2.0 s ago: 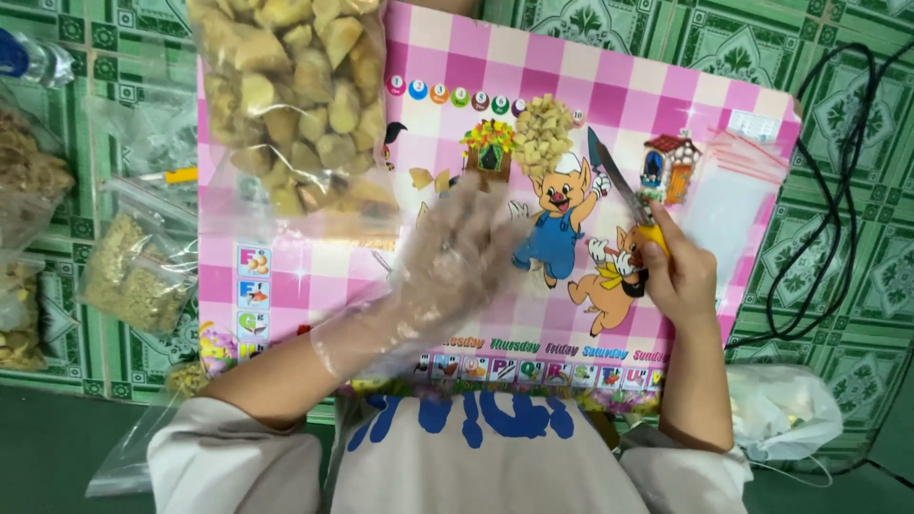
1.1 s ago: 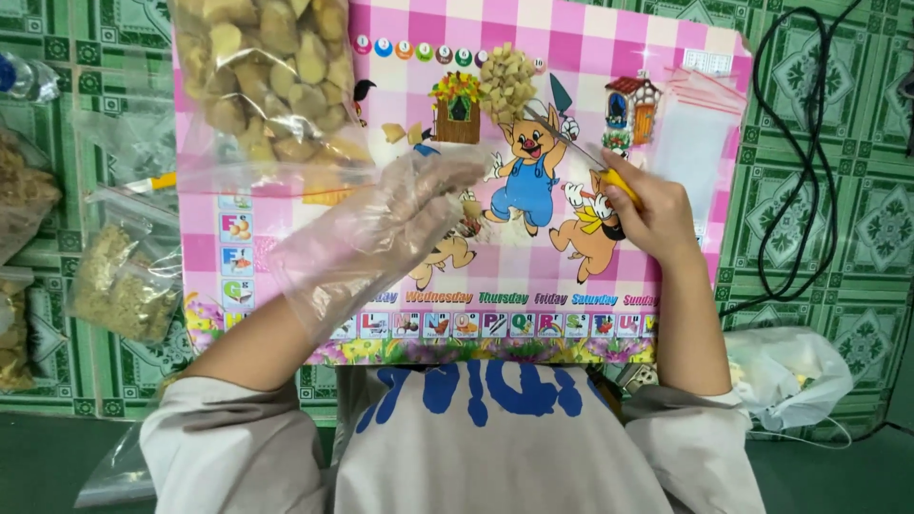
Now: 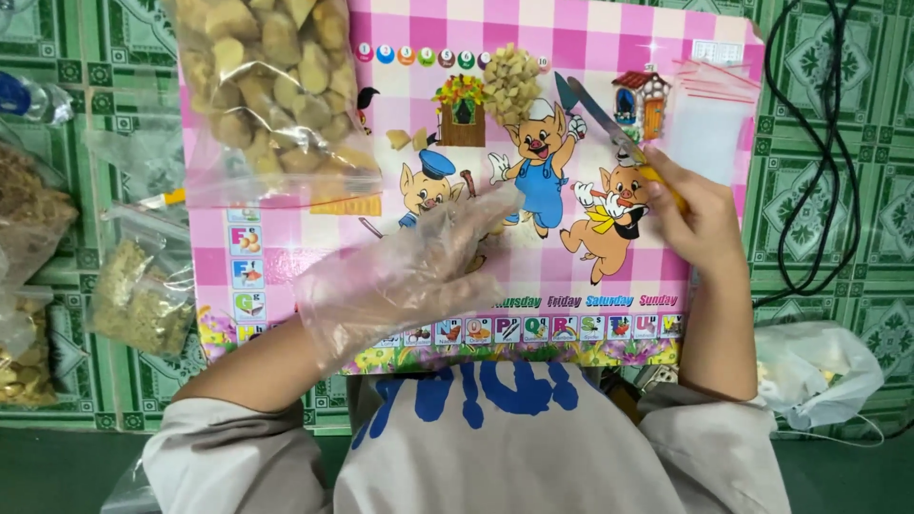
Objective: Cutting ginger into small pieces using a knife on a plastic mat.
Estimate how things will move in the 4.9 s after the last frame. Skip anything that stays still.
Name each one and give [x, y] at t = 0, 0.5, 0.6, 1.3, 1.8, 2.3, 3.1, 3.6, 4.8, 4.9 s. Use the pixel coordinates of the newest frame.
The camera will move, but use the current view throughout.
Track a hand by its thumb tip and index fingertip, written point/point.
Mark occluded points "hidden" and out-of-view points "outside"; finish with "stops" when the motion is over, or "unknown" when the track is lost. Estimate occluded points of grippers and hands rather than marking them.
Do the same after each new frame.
yellow-handled knife: [628, 146] [570, 264] [575, 252] [588, 235] [555, 240] [552, 237] [546, 236] [560, 239] [585, 280] [582, 278]
ginger slices: [499, 222] [490, 216] [485, 217] [473, 219] [465, 221] hidden hidden hidden hidden hidden
left hand: [500, 292]/[523, 195] [480, 233]/[498, 207] [493, 248]/[507, 179] [465, 202]/[486, 169] [466, 238]/[508, 177] [472, 216]/[496, 170] [495, 224]/[498, 168] [495, 237]/[489, 216] [473, 285]/[484, 226] [476, 285]/[490, 221]
right hand: [655, 188]/[646, 156] [619, 275]/[578, 269] [619, 264]/[583, 254] [630, 250]/[605, 233] [592, 244]/[568, 236] [593, 240]/[565, 233] [588, 235]/[555, 231] [616, 243]/[582, 237] [641, 292]/[604, 273] [634, 292]/[595, 273]

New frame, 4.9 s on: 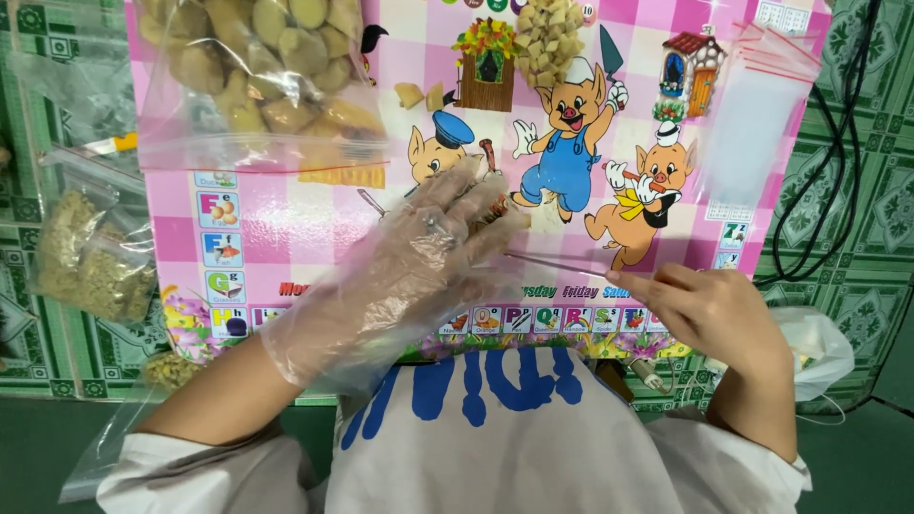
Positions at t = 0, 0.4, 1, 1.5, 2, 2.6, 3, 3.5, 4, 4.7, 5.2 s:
yellow-handled knife: [600, 274] [595, 265] [572, 266] [564, 259] [575, 269] [574, 264] [573, 262] [578, 265] [578, 268] [577, 265] [594, 269]
left hand: [497, 286]/[521, 217] [480, 283]/[505, 207] [487, 287]/[523, 211] [494, 285]/[520, 213] [505, 264]/[524, 211] [496, 267]/[505, 207] [502, 265]/[507, 208] [502, 252]/[521, 217] [498, 259]/[518, 209] [496, 250]/[521, 208] [498, 245]/[520, 208]
right hand: [655, 293]/[617, 271] [649, 278]/[617, 263] [612, 271]/[586, 264] [612, 271]/[579, 255] [619, 280]/[589, 262] [622, 281]/[591, 265] [622, 278]/[590, 261] [629, 284]/[593, 261] [636, 286]/[596, 266] [628, 277]/[593, 261] [650, 285]/[615, 268]

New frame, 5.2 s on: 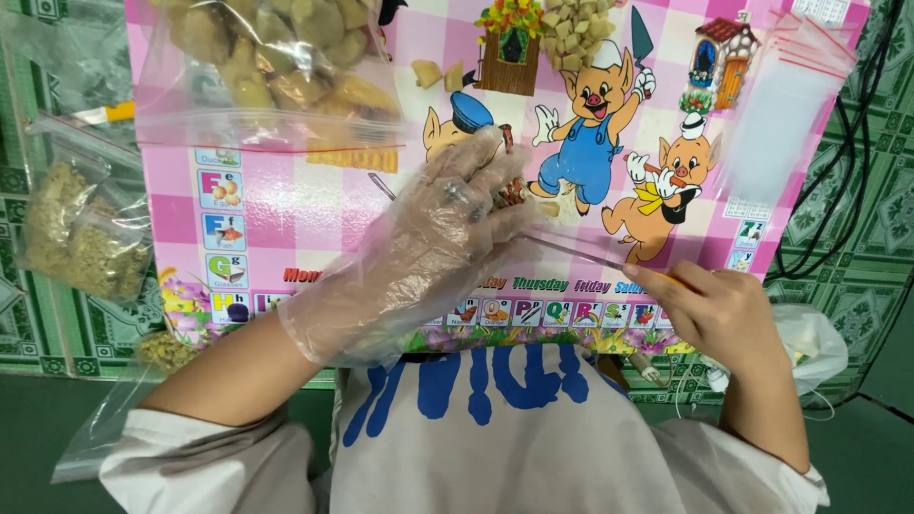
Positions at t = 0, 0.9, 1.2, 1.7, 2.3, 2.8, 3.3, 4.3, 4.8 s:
yellow-handled knife: [611, 264] [616, 271] [588, 278] [563, 276] [558, 276] [560, 277] [565, 274] [607, 276] [662, 287]
ginger slices: hidden [497, 227] [499, 230] [495, 232] [497, 231] [505, 237] [502, 238] [529, 218] [533, 215]
left hand: [519, 237]/[552, 200] [504, 289]/[496, 229] [505, 299]/[491, 205] [502, 302]/[491, 214] [500, 295]/[489, 209] [504, 301]/[500, 212] [502, 300]/[495, 219] [520, 268]/[538, 232] [501, 268]/[529, 224]
right hand: [669, 283]/[633, 264] [668, 292]/[639, 272] [638, 294]/[613, 280] [599, 291]/[574, 271] [601, 289]/[572, 271] [602, 293]/[573, 274] [607, 292]/[580, 272] [661, 311]/[618, 268] [728, 329]/[694, 287]

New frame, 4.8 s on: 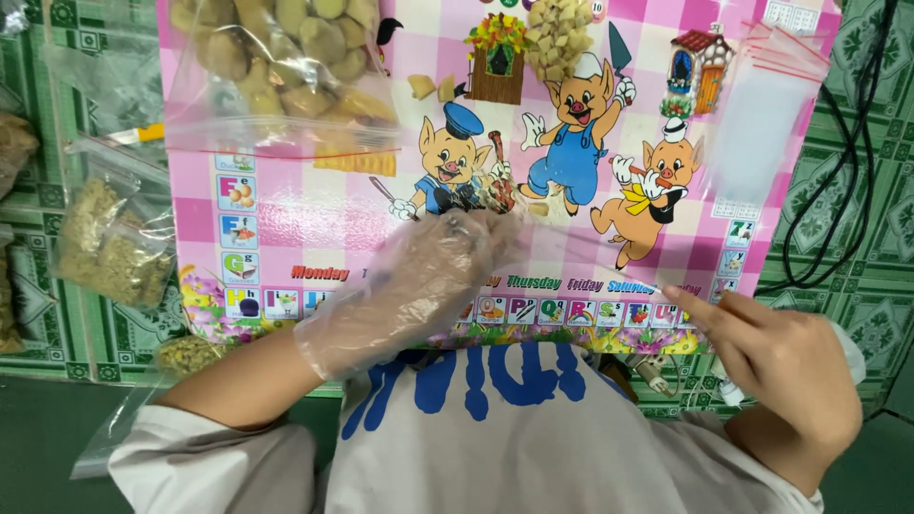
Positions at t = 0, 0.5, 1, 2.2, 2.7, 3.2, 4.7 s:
yellow-handled knife: [646, 281] [657, 256] [671, 252] [676, 243] [673, 240] [680, 227] [583, 254]
left hand: [485, 262]/[510, 220] [475, 154]/[505, 140] [475, 148]/[504, 103] [552, 170]/[554, 96] [518, 256]/[530, 189] [594, 33]/[602, 6] [486, 246]/[488, 196]
right hand: [710, 321]/[675, 280] [715, 292]/[685, 253] [724, 289]/[694, 251] [726, 286]/[699, 245] [722, 278]/[696, 240] [721, 268]/[702, 231] [636, 265]/[602, 251]

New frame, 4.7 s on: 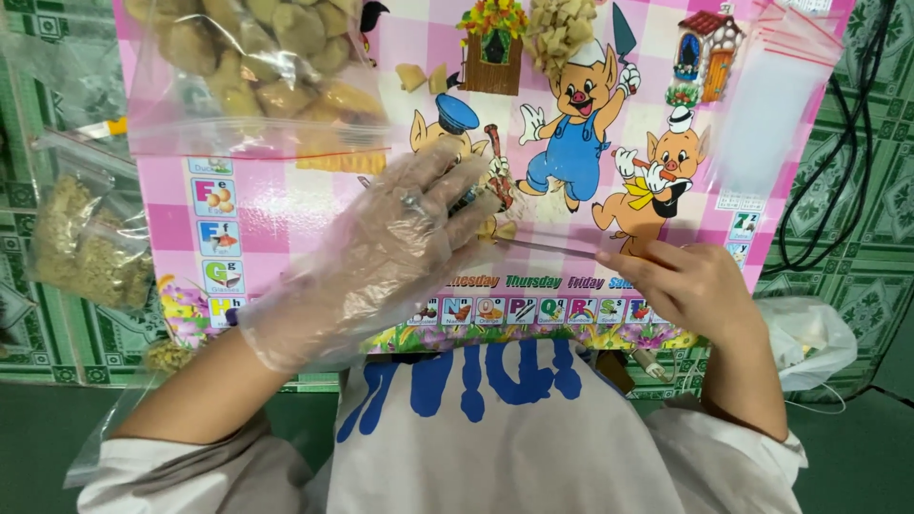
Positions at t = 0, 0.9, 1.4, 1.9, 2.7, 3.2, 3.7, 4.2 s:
yellow-handled knife: [586, 253] [600, 239] [576, 247] [576, 240] [643, 266] [599, 259] [606, 254] [602, 249]
left hand: [488, 251]/[489, 198] [458, 254]/[454, 169] [493, 296]/[488, 196] [502, 286]/[505, 189] [524, 245]/[505, 205] [526, 259]/[504, 230] [519, 255]/[512, 209] [508, 234]/[504, 206]
right hand: [639, 264]/[605, 250] [656, 259]/[624, 240] [627, 264]/[594, 246] [624, 261]/[588, 239] [697, 293]/[665, 269] [659, 277]/[624, 254] [668, 271]/[632, 251] [662, 268]/[625, 246]

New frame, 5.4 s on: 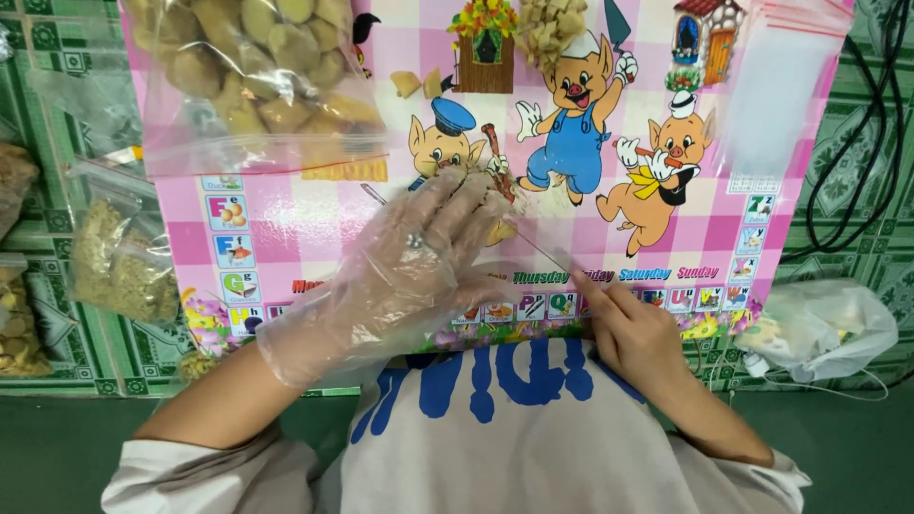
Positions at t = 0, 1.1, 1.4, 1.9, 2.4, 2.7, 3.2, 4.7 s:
yellow-handled knife: [567, 271] [561, 266] [560, 274] [603, 292] [561, 275] [563, 272] [559, 272] [791, 101]
left hand: [515, 298]/[501, 194] [505, 273]/[497, 191] [521, 255]/[520, 218] [512, 269]/[529, 209] [502, 277]/[505, 207] [501, 278]/[498, 207] [500, 279]/[494, 212] [538, 204]/[545, 188]
right hand: [599, 303]/[578, 268] [595, 303]/[566, 263] [594, 310]/[562, 268] [643, 331]/[612, 292] [596, 299]/[571, 270] [593, 297]/[570, 267] [595, 296]/[567, 269] [792, 154]/[824, 96]

